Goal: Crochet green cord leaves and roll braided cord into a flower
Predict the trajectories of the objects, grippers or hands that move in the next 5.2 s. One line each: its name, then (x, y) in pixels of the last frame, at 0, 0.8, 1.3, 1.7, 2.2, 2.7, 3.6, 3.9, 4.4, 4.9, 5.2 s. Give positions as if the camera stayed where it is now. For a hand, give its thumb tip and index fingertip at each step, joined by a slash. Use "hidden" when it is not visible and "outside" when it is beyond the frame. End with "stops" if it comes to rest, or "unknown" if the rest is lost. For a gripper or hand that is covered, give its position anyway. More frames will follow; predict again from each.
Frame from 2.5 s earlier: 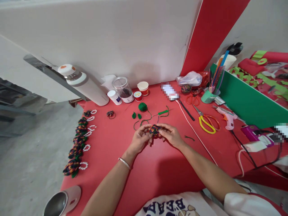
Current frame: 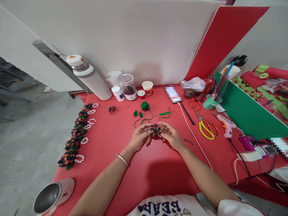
left hand: (152, 131)/(152, 126) (153, 132)/(153, 130) (150, 127)/(152, 133) (155, 133)/(153, 131) (156, 135)/(154, 130) (153, 131)/(154, 131) (155, 135)/(155, 127) (155, 135)/(154, 127) (154, 133)/(154, 128) (152, 130)/(152, 131) (152, 129)/(151, 132)
right hand: (160, 133)/(159, 123) (160, 132)/(157, 125) (160, 132)/(157, 125) (159, 133)/(156, 127) (161, 131)/(160, 129) (159, 137)/(156, 132) (158, 134)/(157, 130) (158, 137)/(155, 129) (158, 138)/(156, 124) (157, 138)/(155, 126) (157, 139)/(155, 127)

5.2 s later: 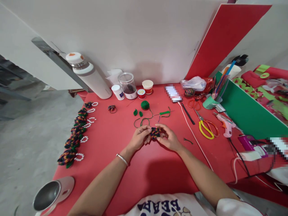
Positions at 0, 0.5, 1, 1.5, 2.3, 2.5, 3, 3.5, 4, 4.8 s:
multicolored braided cord flower: (155, 133) (160, 127) (156, 154) (156, 154) (156, 158) (156, 156) (153, 150) (153, 139) (154, 143) (154, 143)
left hand: (152, 128)/(151, 131) (151, 130)/(152, 126) (150, 129)/(152, 127) (138, 131)/(139, 129) (158, 162)/(160, 154) (150, 152)/(155, 148) (147, 146)/(149, 148) (145, 146)/(144, 149) (148, 148)/(147, 150) (154, 145)/(152, 139)
right hand: (157, 138)/(155, 126) (163, 131)/(162, 120) (159, 139)/(156, 137) (160, 136)/(158, 136) (158, 143)/(154, 143) (157, 147)/(156, 148) (158, 143)/(157, 145) (161, 136)/(161, 139) (159, 142)/(156, 143) (165, 147)/(153, 132)

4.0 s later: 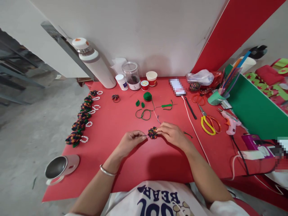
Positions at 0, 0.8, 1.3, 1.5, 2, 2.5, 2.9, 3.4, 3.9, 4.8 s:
left hand: (147, 136)/(146, 139) (153, 134)/(152, 129) (156, 132)/(155, 131) (155, 132)/(153, 132) (154, 132)/(150, 132) (151, 134)/(153, 135) (149, 131)/(152, 133) (151, 131)/(151, 133) (149, 130)/(147, 133) (147, 129)/(145, 132)
right hand: (158, 132)/(154, 133) (163, 137)/(152, 121) (158, 129)/(154, 115) (156, 132)/(151, 119) (156, 135)/(153, 121) (156, 130)/(151, 128) (153, 131)/(150, 128) (157, 131)/(157, 132) (166, 128)/(165, 129) (164, 125)/(162, 125)

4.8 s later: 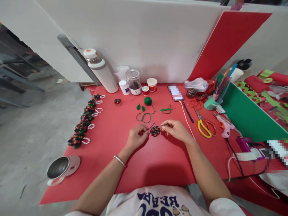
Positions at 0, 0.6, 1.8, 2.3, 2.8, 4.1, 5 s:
multicolored braided cord flower: (155, 131) (152, 132) (149, 132) (149, 136) (142, 126) (126, 120) (126, 119)
left hand: (148, 131)/(146, 134) (147, 130)/(149, 130) (143, 132)/(145, 134) (134, 124)/(135, 122) (135, 122)/(142, 121) (126, 121)/(125, 116) (124, 122)/(122, 117)
right hand: (163, 127)/(161, 127) (173, 123)/(170, 120) (163, 132)/(160, 127) (147, 139)/(143, 134) (143, 126)/(142, 128) (129, 118)/(125, 116) (135, 116)/(130, 115)

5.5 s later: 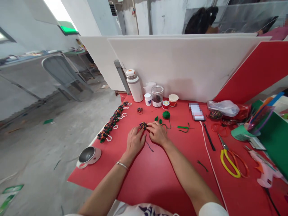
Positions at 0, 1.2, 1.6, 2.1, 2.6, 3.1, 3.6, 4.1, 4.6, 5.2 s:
small red thread spool: (166, 104) (166, 104) (165, 104) (167, 121) (179, 117) stops
thin red thread: hidden hidden hidden hidden (168, 141) (162, 135) (159, 135) stops
left hand: (144, 134)/(145, 129) (161, 123)/(164, 123) (162, 124)/(165, 124) (167, 127)/(161, 113) (168, 145)/(168, 146) (160, 135)/(160, 136) (159, 135)/(159, 135) (157, 132)/(156, 132) (158, 134)/(157, 132) (156, 131)/(156, 134)
right hand: (150, 131)/(145, 129) (168, 106)/(169, 104) (163, 105)/(166, 102) (167, 122)/(167, 114) (176, 118)/(179, 112) (165, 135)/(162, 136) (162, 138)/(157, 133) (161, 136)/(158, 128) (160, 134)/(160, 136) (161, 133)/(161, 136)

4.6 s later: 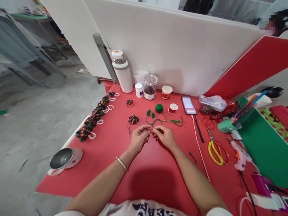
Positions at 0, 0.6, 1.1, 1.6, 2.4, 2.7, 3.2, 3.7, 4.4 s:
scissors with yellow and red handles: (216, 149) (216, 149) (216, 149) (216, 149) (216, 149) (216, 149) (215, 148) (212, 150) (175, 163)
thin red thread: (152, 129) (152, 129) (153, 129) (156, 134) (159, 136) (157, 136) (163, 142) (161, 141) (161, 144)
left hand: (152, 130)/(151, 127) (150, 127)/(149, 130) (153, 130)/(154, 129) (156, 137)/(159, 137) (159, 138)/(160, 138) (157, 136)/(157, 136) (160, 139)/(159, 141) (160, 139)/(158, 139) (163, 145)/(163, 144)
right hand: (154, 129)/(153, 131) (155, 129)/(155, 132) (153, 132)/(152, 133) (157, 134)/(155, 135) (160, 134)/(159, 137) (157, 134)/(156, 128) (218, 152)/(219, 147) (206, 147)/(217, 135) (167, 162)/(173, 145)

